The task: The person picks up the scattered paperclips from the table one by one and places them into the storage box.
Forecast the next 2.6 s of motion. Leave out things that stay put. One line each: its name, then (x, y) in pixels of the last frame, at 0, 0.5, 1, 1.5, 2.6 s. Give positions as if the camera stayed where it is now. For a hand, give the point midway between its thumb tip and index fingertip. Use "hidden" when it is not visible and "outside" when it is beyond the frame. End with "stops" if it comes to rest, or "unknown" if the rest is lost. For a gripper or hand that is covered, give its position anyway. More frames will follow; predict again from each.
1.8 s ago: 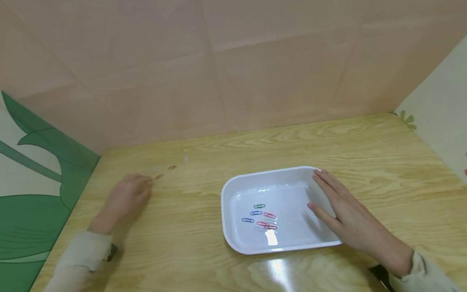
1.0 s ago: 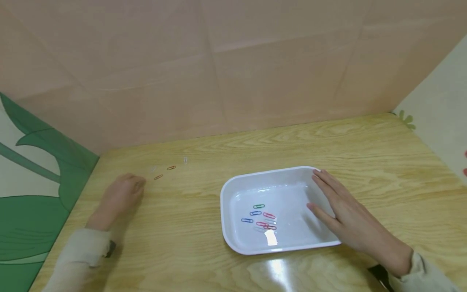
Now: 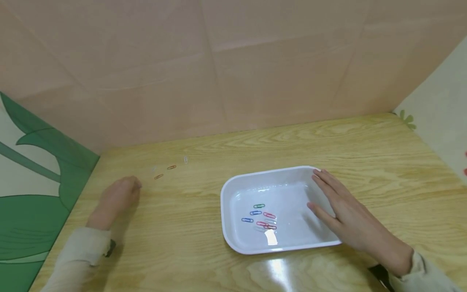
blue paperclip: hidden (144, 182) (149, 183) (159, 183) (195, 186)
left hand: (147, 190) (155, 187) (161, 186) (171, 184) (203, 187)

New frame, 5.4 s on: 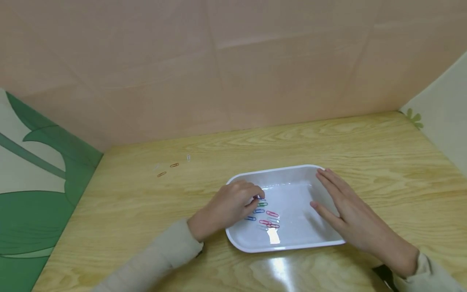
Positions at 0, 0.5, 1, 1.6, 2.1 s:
left hand: (270, 201) (266, 202) (269, 202) (266, 194) (247, 190)

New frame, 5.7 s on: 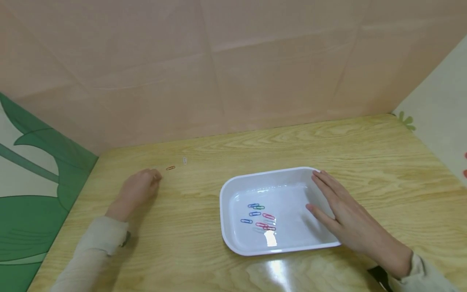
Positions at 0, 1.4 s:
left hand: (166, 180) (179, 177)

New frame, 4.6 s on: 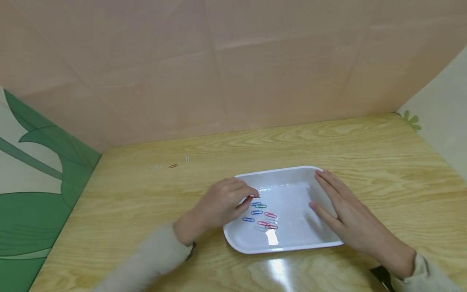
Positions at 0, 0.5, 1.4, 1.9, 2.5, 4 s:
red paperclip: (254, 196) (262, 207) (263, 214) stops
left hand: (263, 199) (273, 209) (272, 217) (273, 213) (257, 199) (200, 176)

